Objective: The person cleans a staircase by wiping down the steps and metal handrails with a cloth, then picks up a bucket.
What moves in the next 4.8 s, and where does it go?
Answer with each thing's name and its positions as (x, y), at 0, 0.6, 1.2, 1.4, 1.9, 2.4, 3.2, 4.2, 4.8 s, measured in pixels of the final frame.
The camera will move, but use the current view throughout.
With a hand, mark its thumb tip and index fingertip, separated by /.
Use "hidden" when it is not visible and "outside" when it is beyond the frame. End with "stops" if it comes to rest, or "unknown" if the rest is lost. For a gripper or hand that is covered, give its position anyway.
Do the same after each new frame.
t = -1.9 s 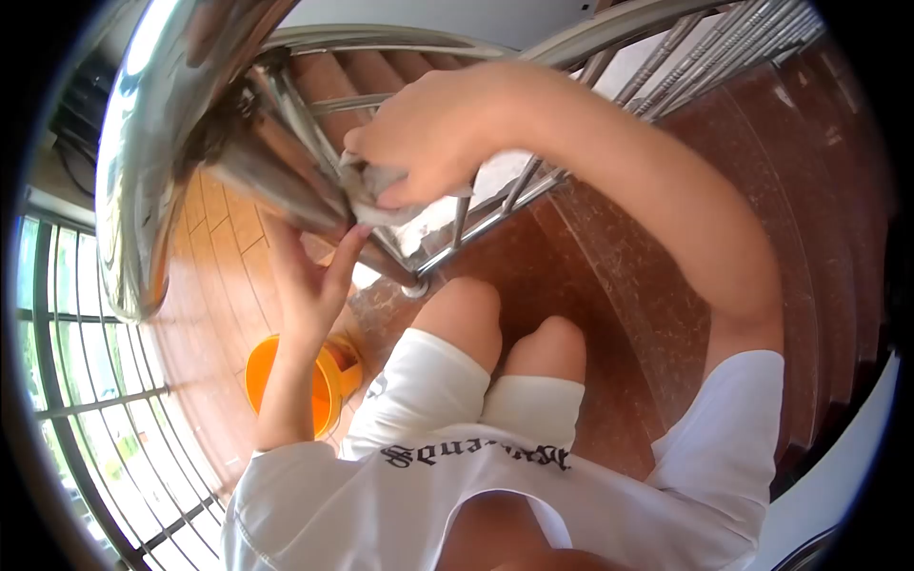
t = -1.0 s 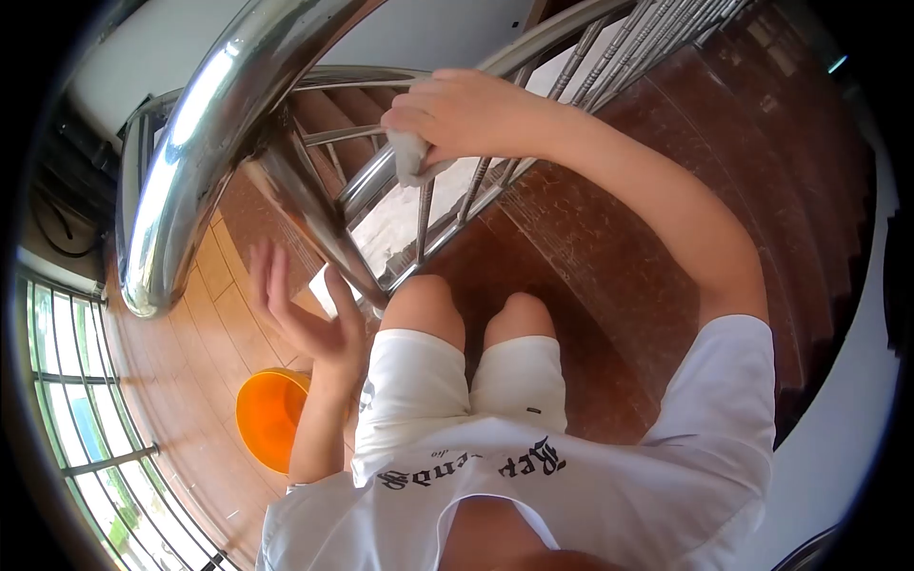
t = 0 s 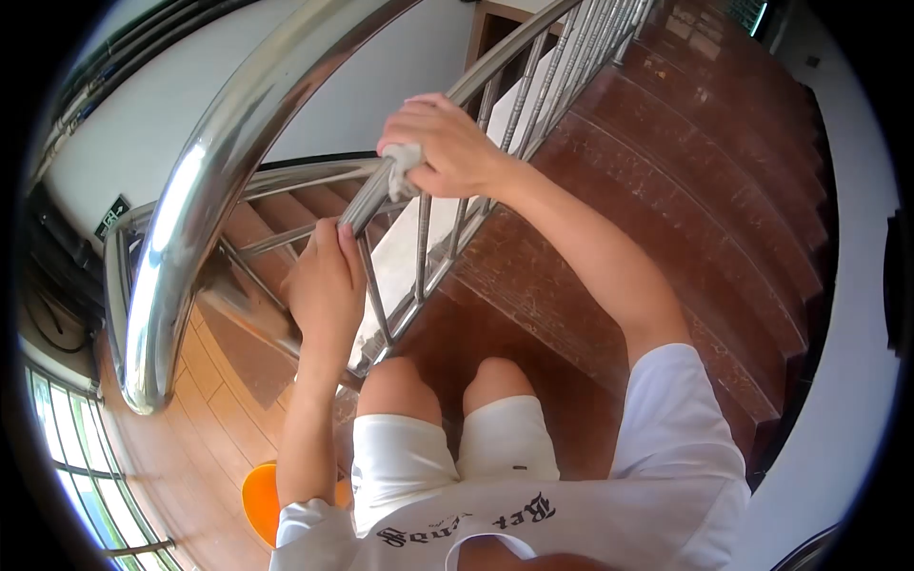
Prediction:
grey-white cleaning cloth: (403, 167) (355, 230) (458, 161) (443, 159) (414, 202) (415, 284) (439, 306) (359, 299) (400, 347)
left hand: (344, 228)/(342, 233) (338, 232)/(340, 222) (341, 230)/(338, 224) (342, 231)/(339, 224) (344, 228)/(342, 226) (348, 228)/(344, 224) (345, 231)/(339, 228) (352, 234)/(336, 240) (377, 240)/(347, 240)
right hand: (412, 162)/(392, 156) (356, 233)/(335, 208) (485, 153)/(473, 132) (465, 136)/(441, 121) (409, 194)/(421, 183) (408, 281)/(420, 274) (452, 290)/(442, 276) (362, 295)/(361, 283) (408, 356)/(406, 341)

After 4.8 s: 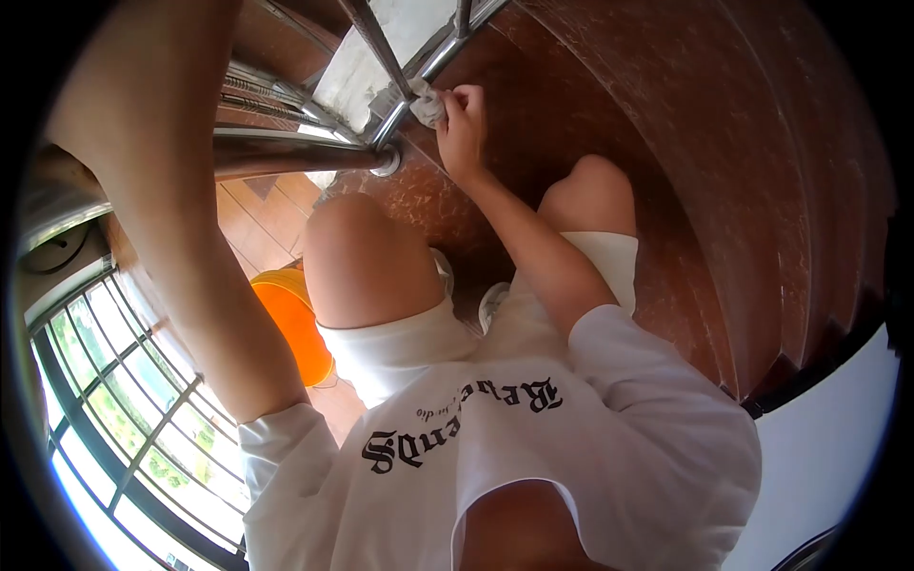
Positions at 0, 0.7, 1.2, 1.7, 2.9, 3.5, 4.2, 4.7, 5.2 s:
grey-white cleaning cloth: (426, 104) (422, 46) (517, 6) outside (477, 20) (475, 10) (491, 177) (476, 464) (705, 363)
orange plastic bucket: (294, 324) (294, 324) (294, 324) (294, 324) (294, 324) (296, 319) (310, 324) (376, 437) (543, 290)
right hand: (438, 118)/(436, 96) (435, 49)/(426, 33) (532, 13)/outside (487, 9)/(485, 2) (478, 14)/(476, 0) (475, 11)/outside (490, 161)/(473, 157) (474, 462)/(463, 436) (681, 365)/(689, 350)

